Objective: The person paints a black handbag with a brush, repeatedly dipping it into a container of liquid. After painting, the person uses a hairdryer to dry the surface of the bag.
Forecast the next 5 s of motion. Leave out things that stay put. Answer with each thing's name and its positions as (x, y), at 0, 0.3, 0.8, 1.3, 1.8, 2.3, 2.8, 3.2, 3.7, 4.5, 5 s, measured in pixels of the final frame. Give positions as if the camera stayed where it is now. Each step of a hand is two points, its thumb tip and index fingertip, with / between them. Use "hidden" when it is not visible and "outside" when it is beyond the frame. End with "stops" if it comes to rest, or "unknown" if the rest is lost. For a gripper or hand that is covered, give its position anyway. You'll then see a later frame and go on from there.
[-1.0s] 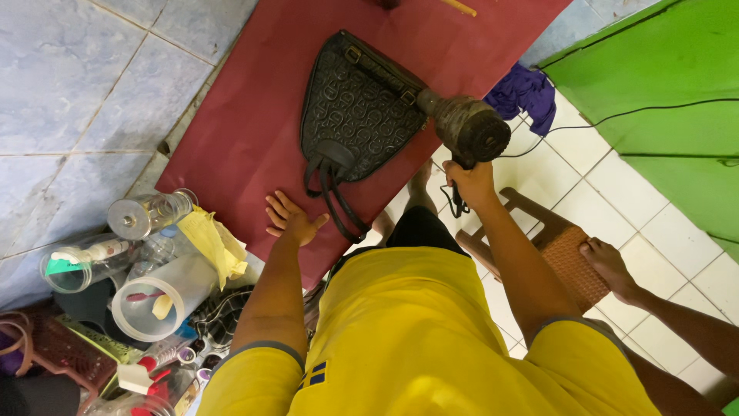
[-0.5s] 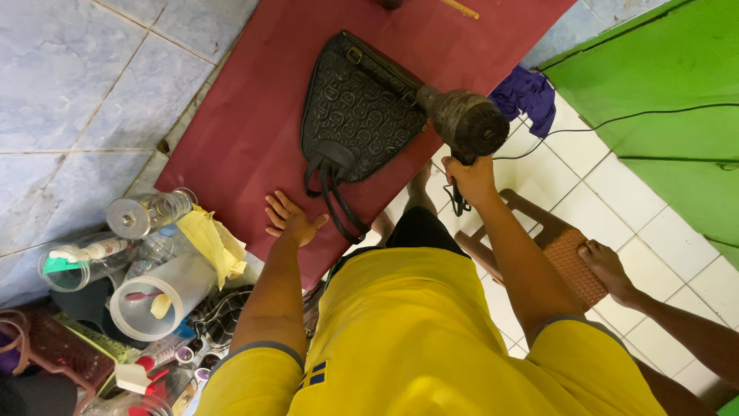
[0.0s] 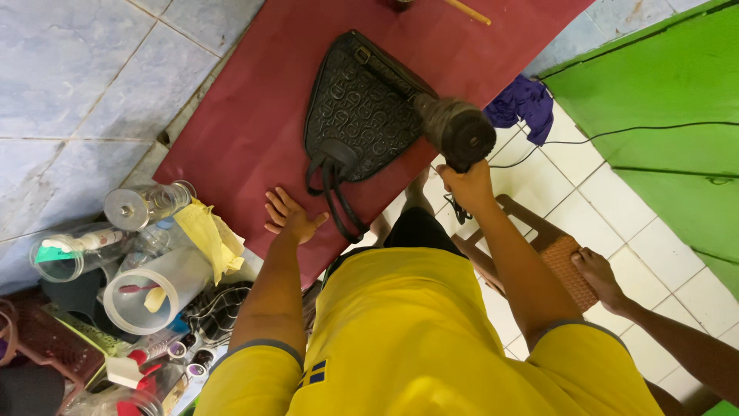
worn black and silver hairdryer: (457, 129) (429, 144) (419, 135) (390, 119) (370, 106) (335, 84) (318, 84) (318, 105) (352, 121) (400, 158) (426, 169)
right hand: (442, 168)/(447, 186) (426, 176)/(440, 166) (420, 167)/(435, 159) (392, 154)/(409, 150) (379, 144)/(394, 137) (347, 122)/(365, 111) (331, 118)/(349, 112) (332, 135)/(352, 128) (360, 151)/(381, 147) (404, 190)/(421, 182) (435, 195)/(451, 182)

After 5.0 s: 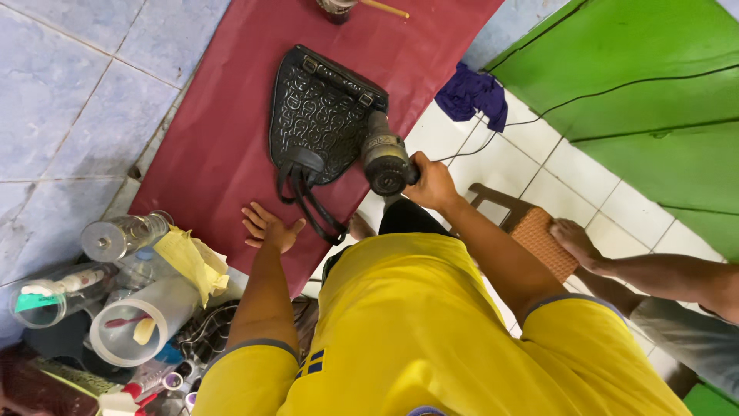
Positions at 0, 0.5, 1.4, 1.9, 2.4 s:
worn black and silver hairdryer: (386, 159) (448, 105) outside (398, 7) (406, 16)
left hand: (304, 221)/(251, 204) (292, 229)/(256, 212) (335, 264)/(306, 257) (389, 317)/(366, 323) (376, 187)/(363, 163)
right hand: (400, 183)/(412, 169) (435, 140)/(435, 156) (441, 19)/(455, 21) (408, 41)/(428, 19) (431, 133)/(435, 106)

